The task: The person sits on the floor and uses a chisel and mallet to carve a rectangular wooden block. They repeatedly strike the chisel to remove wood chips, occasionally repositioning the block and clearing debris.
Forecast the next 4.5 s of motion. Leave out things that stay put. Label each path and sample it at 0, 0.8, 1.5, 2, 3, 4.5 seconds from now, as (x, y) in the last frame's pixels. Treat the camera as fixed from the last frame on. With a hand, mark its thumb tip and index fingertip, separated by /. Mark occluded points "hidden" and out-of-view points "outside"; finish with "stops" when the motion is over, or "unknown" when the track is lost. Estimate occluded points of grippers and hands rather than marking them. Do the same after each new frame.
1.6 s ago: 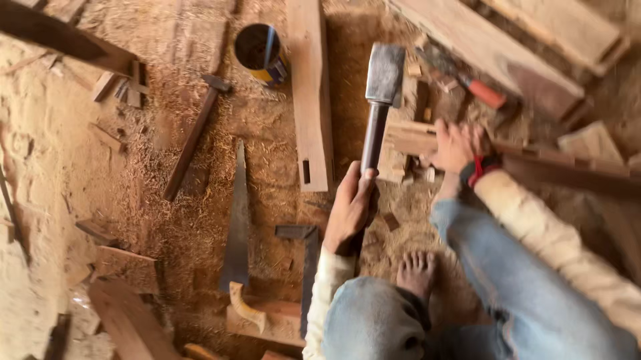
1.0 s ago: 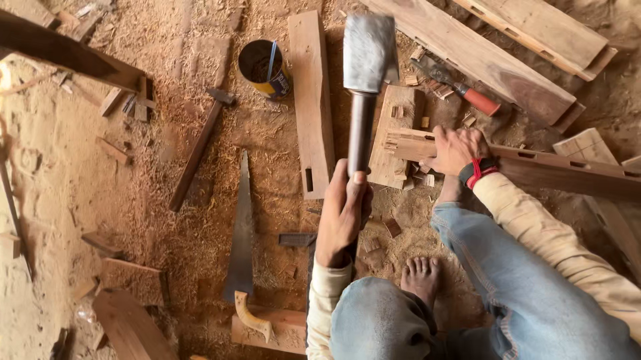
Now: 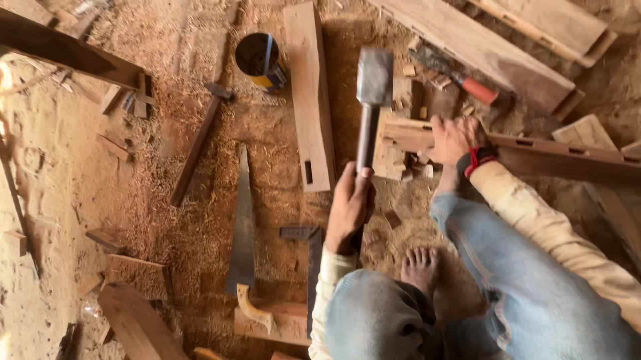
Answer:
steel-headed adze hammer: (370, 125) (347, 105) (362, 118) (357, 110) (367, 157) (371, 153)
reddish mortised wooden plank: (526, 157) (521, 150) (518, 147) (515, 145) (528, 140) (529, 116)
left hand: (366, 170)/(374, 177) (344, 163)/(351, 169) (355, 159)/(361, 167) (352, 157)/(359, 167) (366, 180)/(367, 193) (370, 178)/(374, 181)
right hand: (425, 150)/(439, 122) (420, 148)/(435, 115) (420, 145)/(437, 119) (424, 141)/(438, 119) (409, 141)/(414, 99) (410, 114)/(420, 93)

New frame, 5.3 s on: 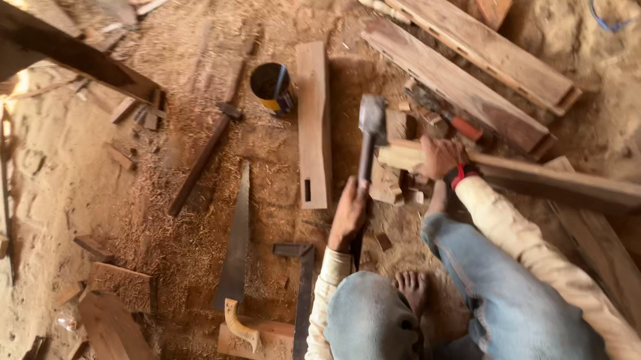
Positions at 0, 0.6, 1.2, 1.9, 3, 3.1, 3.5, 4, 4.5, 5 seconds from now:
steel-headed adze hammer: (368, 152) (372, 137) (356, 122) (372, 158) (371, 165) (367, 162) (358, 204) (352, 210) (356, 214) (360, 217)
reddish mortised wooden plank: (516, 177) (515, 177) (517, 179) (517, 181) (521, 177) (521, 175) (509, 170) (494, 166) (504, 169) outside
left hand: (368, 179)/(362, 170) (365, 178)/(372, 181) (353, 172)/(360, 176) (361, 184)/(372, 195) (368, 184)/(369, 189) (364, 190)/(368, 196) (377, 222)/(367, 225) (371, 231)/(368, 228) (376, 234)/(375, 242) (380, 236)/(378, 243)
right hand: (412, 166)/(424, 143) (414, 167)/(426, 145) (411, 171)/(423, 145) (411, 168)/(424, 148) (408, 166)/(422, 134) (408, 164)/(422, 137) (403, 155)/(424, 135) (513, 178)/(532, 177) (536, 171)/(522, 169) (626, 239)/(627, 242)

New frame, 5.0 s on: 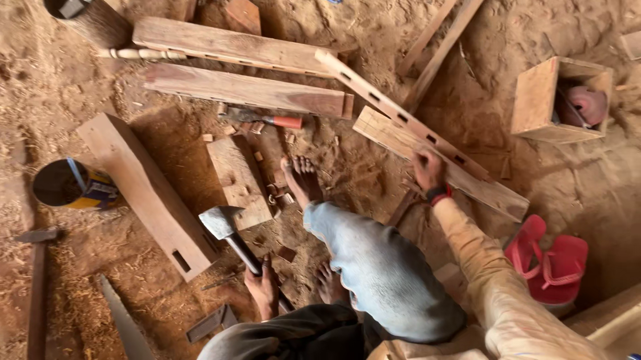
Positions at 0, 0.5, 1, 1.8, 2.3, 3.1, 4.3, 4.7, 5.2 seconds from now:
steel-headed adze hammer: (240, 248) (240, 248) (239, 246) (237, 243) (241, 243) (243, 243) (248, 239) (252, 239) (249, 246)
reddish mortised wooden plank: (403, 116) (404, 103) (404, 103) (404, 103) (400, 110) (386, 145) stops
pale mortised wooden plank: (443, 168) (440, 164) (437, 170) (336, 137) (326, 136) (340, 145) (349, 149) (349, 154) (342, 158)
right hand: (413, 147)/(416, 148) (438, 183)/(455, 147) (450, 196)/(454, 159) (340, 151)/(322, 123) (396, 123)/(429, 83) (395, 146)/(406, 114) (335, 162)/(332, 145) (338, 158)/(339, 150) (344, 163)/(335, 149)

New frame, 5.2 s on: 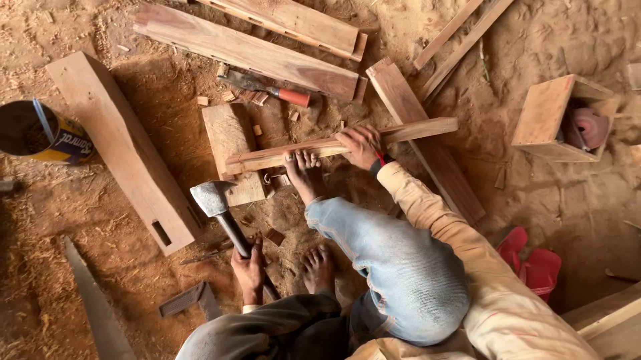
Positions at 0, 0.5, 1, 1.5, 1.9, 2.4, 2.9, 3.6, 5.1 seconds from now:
steel-headed adze hammer: (230, 227) (236, 223) (236, 223) (232, 221) (228, 214) (130, 253) (164, 244) (165, 242) (163, 219)
pale mortised wooden plank: (343, 145) (356, 142) (358, 139) (352, 138) stops
orange-handled chisel: (273, 91) (273, 91) (273, 91) (270, 92) (273, 68) (227, 120) (221, 128) (214, 133) hidden
left hand: (258, 236)/(258, 242) (263, 236)/(258, 240) (263, 234)/(257, 244) (257, 228)/(256, 229) (215, 206)/(242, 219) (193, 235)/(175, 208) (237, 215)/(213, 202) (231, 214)/(218, 207) (179, 201)/(171, 199)
right hand: (343, 150)/(336, 134) (345, 148)/(342, 138) (343, 152)/(341, 136) (289, 104)/(278, 81) (276, 60)/(289, 61) (211, 107)/(216, 98) (196, 120)/(209, 112) (188, 125)/(204, 128) (204, 178)/(188, 168)

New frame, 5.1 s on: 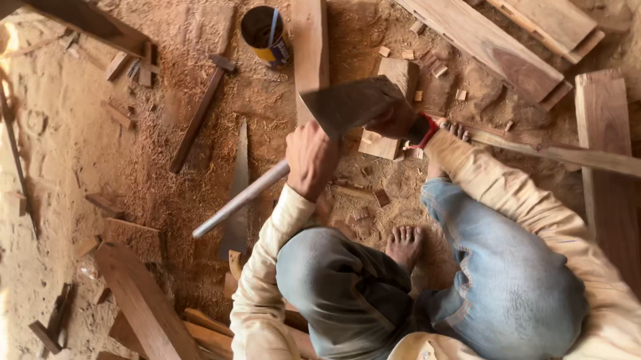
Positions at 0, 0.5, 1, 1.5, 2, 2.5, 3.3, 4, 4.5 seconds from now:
steel-headed adze hammer: (322, 135) (321, 126) (327, 132) (326, 135) (322, 137) (298, 157) (294, 148) (302, 148) (304, 145)
orange-handled chisel: hidden (383, 113) hidden hidden hidden (412, 83) (406, 72) (398, 67) (405, 82)
left hand: (339, 127)/(335, 122) (337, 125)/(331, 120) (336, 130)/(337, 117) (346, 133)/(347, 123) (348, 137)/(348, 130) (346, 137)/(351, 125) (348, 123)/(340, 124) (346, 140)/(357, 124) (346, 138)/(353, 120)
right hand: (358, 120)/(352, 106) (364, 124)/(358, 104) (365, 127)/(360, 116) (362, 126)/(354, 97) (362, 125)/(359, 115) (399, 65)/(406, 64) (391, 51)/(401, 64) (379, 51)/(393, 58) (389, 69)/(395, 77)

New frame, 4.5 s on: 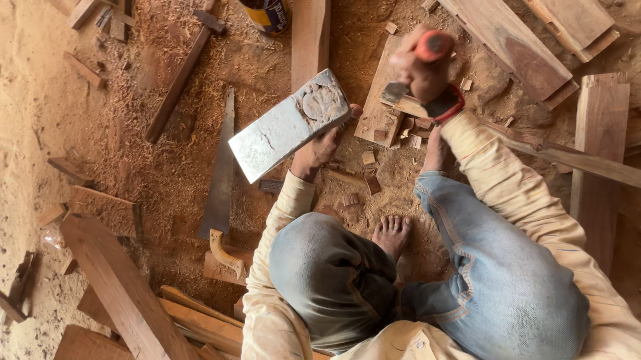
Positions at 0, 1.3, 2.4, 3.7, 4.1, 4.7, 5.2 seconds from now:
steel-headed adze hammer: (301, 126) (337, 99) (318, 102) (298, 135) (299, 135) (304, 120) (295, 120)
orange-handled chisel: (416, 68) hidden (392, 89) (404, 49) (411, 54) (398, 52) (396, 59)
left hand: (345, 122)/(355, 104) (359, 110)/(348, 96) (356, 107)/(344, 105) (352, 115)/(357, 95) (344, 112)/(360, 93) (352, 106)/(369, 92) (350, 101)/(353, 80)
right hand: (401, 52)/(405, 61) (380, 75)/(381, 87) (368, 96)/(371, 86) (384, 33)/(394, 34) (391, 32)/(405, 41) (376, 43)/(388, 50) (372, 51)/(388, 53)

